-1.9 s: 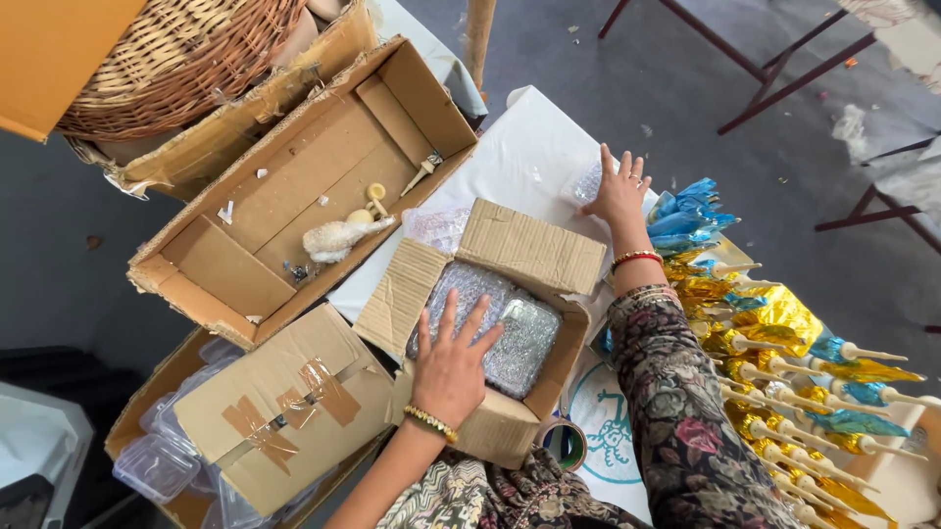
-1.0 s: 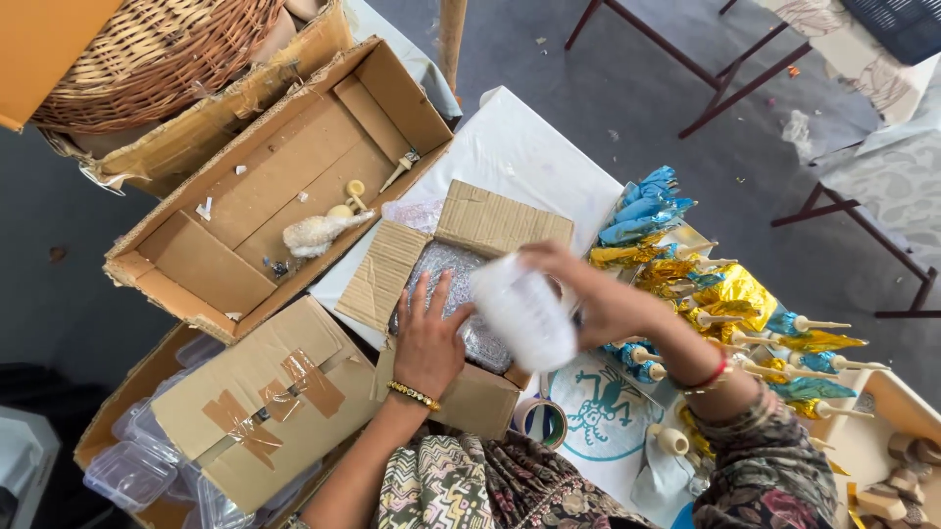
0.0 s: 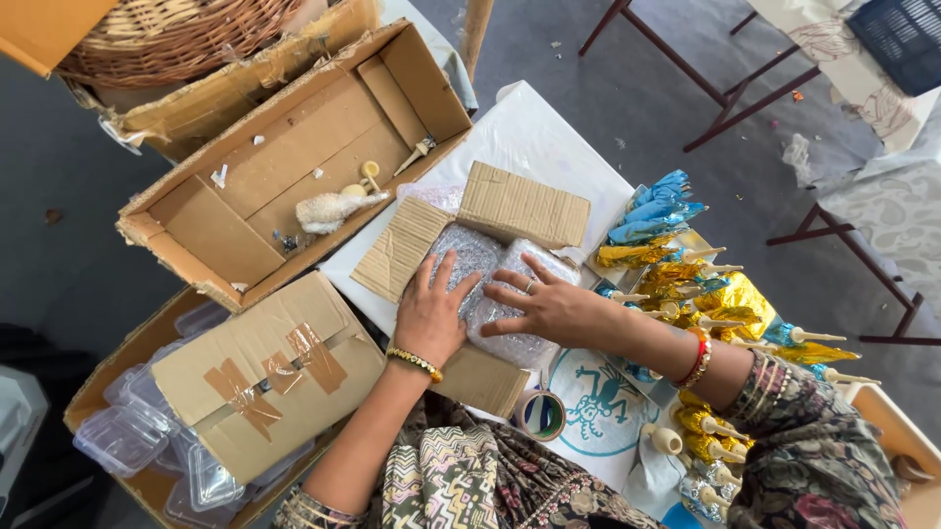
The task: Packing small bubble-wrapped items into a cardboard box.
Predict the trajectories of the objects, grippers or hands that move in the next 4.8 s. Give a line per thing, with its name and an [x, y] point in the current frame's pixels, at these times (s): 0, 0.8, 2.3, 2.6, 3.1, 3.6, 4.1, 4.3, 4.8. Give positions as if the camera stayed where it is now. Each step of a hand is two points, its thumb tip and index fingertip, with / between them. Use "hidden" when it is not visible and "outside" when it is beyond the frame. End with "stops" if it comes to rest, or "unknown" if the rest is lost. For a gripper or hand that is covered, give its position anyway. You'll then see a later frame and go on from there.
bubble-wrapped plastic container: [522, 304] [537, 277] [548, 309] [526, 343] [539, 337] [620, 279] [631, 260] [620, 251] [614, 267]
bubble-wrapped plastic container: [463, 264] [463, 264] [463, 264] [463, 264] [463, 264] [491, 309] [505, 318] [490, 301] [455, 285]
left hand: [459, 322]/[478, 272] [493, 317]/[483, 240] [511, 336]/[496, 279] [478, 322]/[467, 268] [487, 318]/[478, 266] [502, 320]/[498, 255] [481, 333]/[546, 303] [486, 338]/[532, 274] [482, 308]/[493, 247]
right hand: [533, 319]/[480, 331] [559, 331]/[558, 227] [566, 323]/[599, 212] [552, 344]/[550, 246] [558, 326]/[570, 263] [634, 285]/[634, 243] [631, 266]/[657, 211] [622, 257]/[650, 199] [619, 276]/[642, 217]

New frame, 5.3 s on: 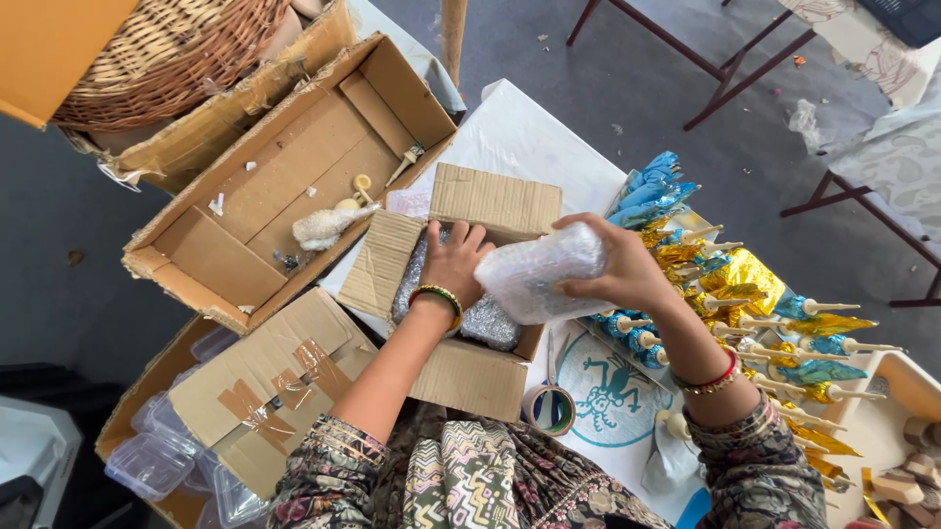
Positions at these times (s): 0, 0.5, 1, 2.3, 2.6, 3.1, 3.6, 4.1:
small cardboard box with flaps: [465, 294] [465, 294] [465, 294] [465, 294] [480, 292] [480, 299] [478, 307] [481, 296]
bubble-wrapped plastic container: [544, 275] [502, 293] [508, 297] [499, 299] [510, 311] stops
bubble-wrapped plastic container: [432, 276] [447, 292] [450, 299] [442, 293] stops
left hand: [485, 271]/[485, 255] [475, 264]/[479, 255] [476, 256]/[473, 244] [461, 235]/[470, 223] [496, 197]/[466, 133] [437, 286]/[468, 275] [422, 379]/[391, 330] [405, 320]/[336, 273]
right hand: [564, 291]/[558, 231] [518, 317]/[502, 262] [517, 301]/[492, 249] [501, 323]/[502, 255] [491, 354]/[493, 284] [507, 335]/[517, 266] [499, 334]/[512, 271] [551, 324]/[557, 296]

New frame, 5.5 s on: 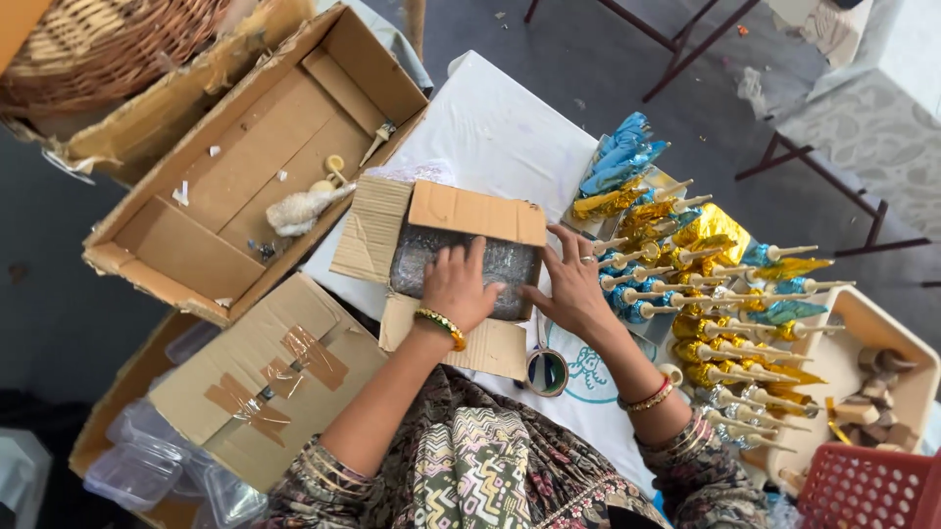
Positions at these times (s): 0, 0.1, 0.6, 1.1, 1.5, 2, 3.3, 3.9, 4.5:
bubble-wrapped plastic container: [507, 273] [504, 273] [497, 265] [444, 251] [444, 257] [437, 259] [441, 258] [453, 254] [460, 248]
left hand: [501, 286]/[474, 236] [504, 273]/[468, 233] [506, 266]/[472, 227] [421, 233]/[428, 202] [421, 239]/[430, 211] [411, 238]/[425, 208] [411, 237]/[424, 209] [419, 235]/[435, 211] [417, 228]/[434, 201]
right hand: [524, 291]/[536, 240] [522, 294]/[532, 238] [526, 301]/[544, 238] [531, 285]/[529, 260] [519, 281]/[525, 273] [527, 298]/[533, 289] [511, 303]/[515, 288] [523, 281]/[499, 267] [549, 274]/[547, 264]

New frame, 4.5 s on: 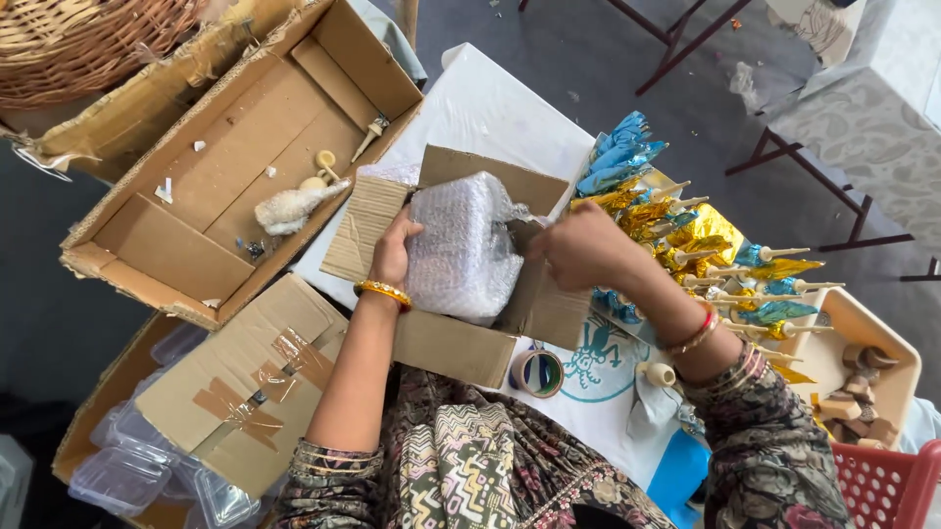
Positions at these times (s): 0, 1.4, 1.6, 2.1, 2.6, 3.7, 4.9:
bubble-wrapped plastic container: [460, 247] [464, 245] [469, 251] [498, 265] [511, 263] [530, 287] [505, 279]
left hand: [415, 225]/[432, 197] [421, 223]/[437, 195] [435, 230]/[443, 199] [498, 244]/[469, 208] [489, 250]/[459, 207] [499, 335]/[495, 268] [479, 276]/[494, 210]
right hand: [550, 273]/[548, 263] [530, 258]/[516, 240] [522, 259]/[544, 200] [522, 265]/[533, 222] [523, 263]/[538, 218] [540, 304]/[553, 238] [523, 301]/[529, 222]

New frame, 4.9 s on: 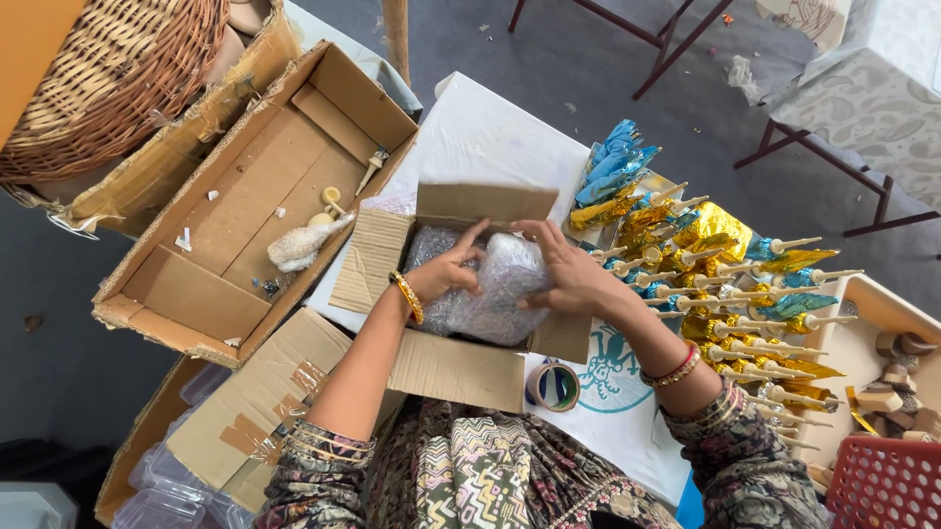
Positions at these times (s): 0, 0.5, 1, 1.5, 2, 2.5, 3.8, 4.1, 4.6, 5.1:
bubble-wrapped plastic container: [503, 288] [505, 281] [517, 275] [521, 278] [523, 283] [521, 281] [539, 257] stops
left hand: [477, 287]/[488, 222] [478, 280]/[483, 215] [473, 284]/[463, 231] [487, 290]/[467, 238] [479, 298]/[472, 256] [450, 262]/[445, 231] [419, 368]/[442, 316] [456, 302]/[451, 234] [367, 280]/[324, 243] [471, 321]/[460, 275]
right hand: [520, 308]/[518, 231] [513, 295]/[511, 231] [502, 282]/[516, 229] [508, 280]/[509, 232] [489, 289]/[472, 263] [480, 291]/[465, 267] [486, 326]/[489, 265] [530, 301]/[512, 253] [479, 317]/[489, 256] [478, 313]/[481, 261]

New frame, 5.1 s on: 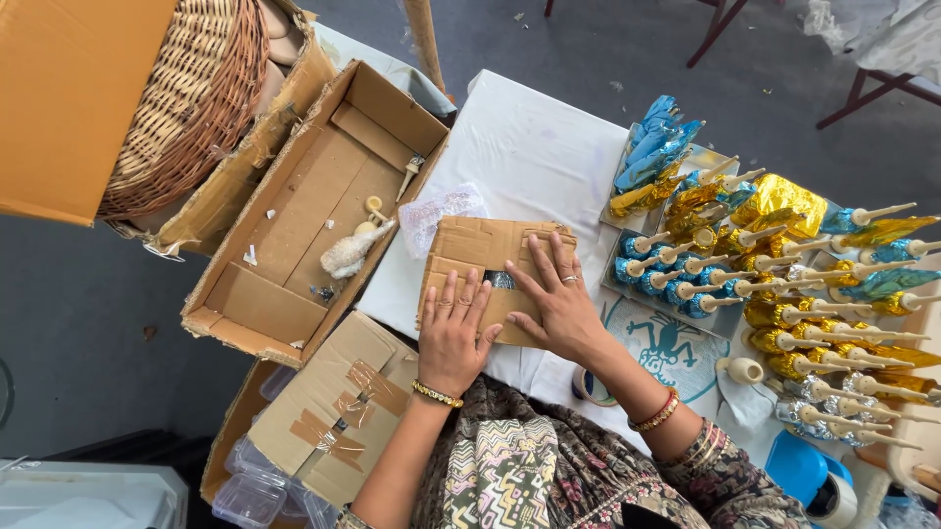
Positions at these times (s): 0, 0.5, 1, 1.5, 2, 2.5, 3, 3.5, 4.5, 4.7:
small cardboard box with flaps: [493, 282] [491, 282] [493, 287] [496, 287] [497, 287] [492, 281] [485, 288] [486, 302] [483, 291] [482, 290]
left hand: [501, 325]/[487, 280] [507, 320]/[488, 279] [508, 328]/[480, 302] [506, 317]/[473, 296] [496, 285]/[475, 232] [443, 209]/[431, 183] [488, 343]/[477, 322] [465, 380]/[459, 349] [495, 307]/[517, 270] [496, 306]/[519, 276]
right hand: [508, 316]/[508, 264] [508, 315]/[509, 263] [520, 284]/[541, 264] [593, 290]/[590, 241] [561, 308]/[580, 261] [555, 318]/[547, 292] [523, 297]/[526, 247] [495, 295]/[515, 244] [537, 291]/[532, 273] [545, 269]/[546, 252]

